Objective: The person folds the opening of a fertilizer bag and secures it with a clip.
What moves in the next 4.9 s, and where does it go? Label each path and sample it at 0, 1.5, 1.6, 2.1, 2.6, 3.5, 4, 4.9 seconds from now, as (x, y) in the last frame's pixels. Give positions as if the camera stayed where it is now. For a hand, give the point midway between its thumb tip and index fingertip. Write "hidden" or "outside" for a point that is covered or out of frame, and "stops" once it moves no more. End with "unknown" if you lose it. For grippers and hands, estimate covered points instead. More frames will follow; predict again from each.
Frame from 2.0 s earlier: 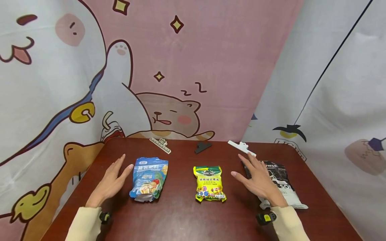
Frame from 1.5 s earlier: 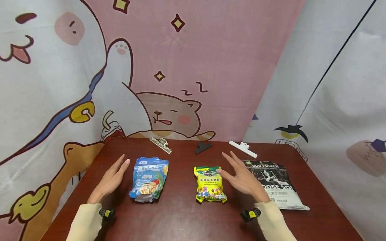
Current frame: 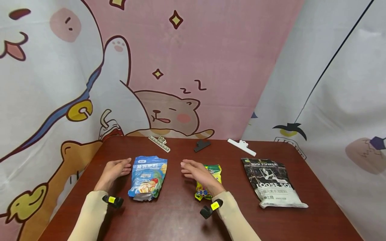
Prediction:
blue fertilizer bag: (148, 178) (148, 178) (148, 178) (148, 177) (149, 177) (151, 176) (151, 171) (155, 166)
left hand: (131, 161) (136, 165) (136, 165) (137, 164) (139, 164) (141, 161) (140, 156) (142, 151)
right hand: (186, 162) (169, 165) (170, 165) (169, 166) (169, 165) (170, 162) (172, 156) (176, 150)

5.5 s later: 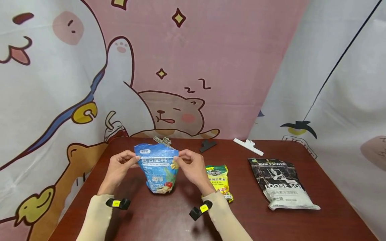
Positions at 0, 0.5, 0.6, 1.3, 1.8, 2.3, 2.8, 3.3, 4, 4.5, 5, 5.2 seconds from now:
blue fertilizer bag: (159, 169) (158, 170) (158, 170) (158, 174) (159, 174) (159, 175) (158, 178) stops
left hand: (143, 158) (140, 153) (140, 151) (145, 160) (145, 163) (148, 163) (158, 166) (160, 169) (159, 169) (157, 168) (156, 168) (154, 167)
right hand: (178, 158) (175, 154) (175, 155) (174, 159) (174, 163) (170, 163) (163, 166) (162, 168) (163, 169) (165, 168) stops

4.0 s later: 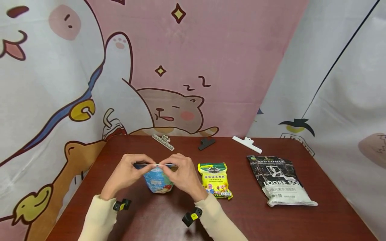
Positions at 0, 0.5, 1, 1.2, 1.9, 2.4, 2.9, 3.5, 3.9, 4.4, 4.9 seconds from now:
left hand: (159, 166) (157, 166) (156, 166) (154, 165) (154, 164) (150, 166) (148, 165) stops
right hand: (163, 167) (165, 165) (166, 166) (167, 165) (168, 165) (170, 165) (172, 165) (174, 163) (175, 163) (175, 163) (179, 153)

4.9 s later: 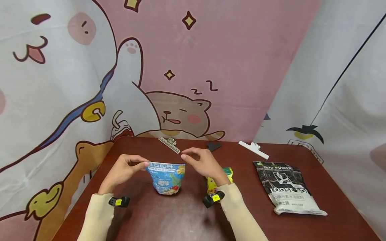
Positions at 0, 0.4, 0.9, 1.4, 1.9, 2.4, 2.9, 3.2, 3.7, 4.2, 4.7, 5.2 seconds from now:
right hand: (185, 156) (186, 153) (183, 151) (178, 146) (173, 142) (176, 143) (178, 144) (177, 144) (175, 142) (175, 139) (176, 137) (178, 137)

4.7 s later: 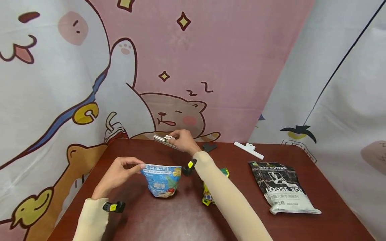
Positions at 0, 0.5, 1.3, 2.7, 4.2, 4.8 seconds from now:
piano-key patterned clip: (166, 141) (168, 141) (163, 146) (155, 164) (155, 165) (159, 166)
right hand: (172, 139) (174, 138) (170, 145) (162, 163) (160, 165) (170, 155)

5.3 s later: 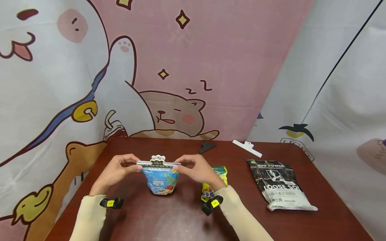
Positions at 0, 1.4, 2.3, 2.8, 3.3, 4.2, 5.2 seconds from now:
blue fertilizer bag: (160, 179) (161, 182) (159, 185) stops
left hand: (146, 167) (148, 167) (149, 165) (149, 168) (151, 171) (150, 174) (157, 160)
right hand: (177, 167) (180, 169) (176, 164) (176, 165) (178, 171) (180, 175) (190, 166)

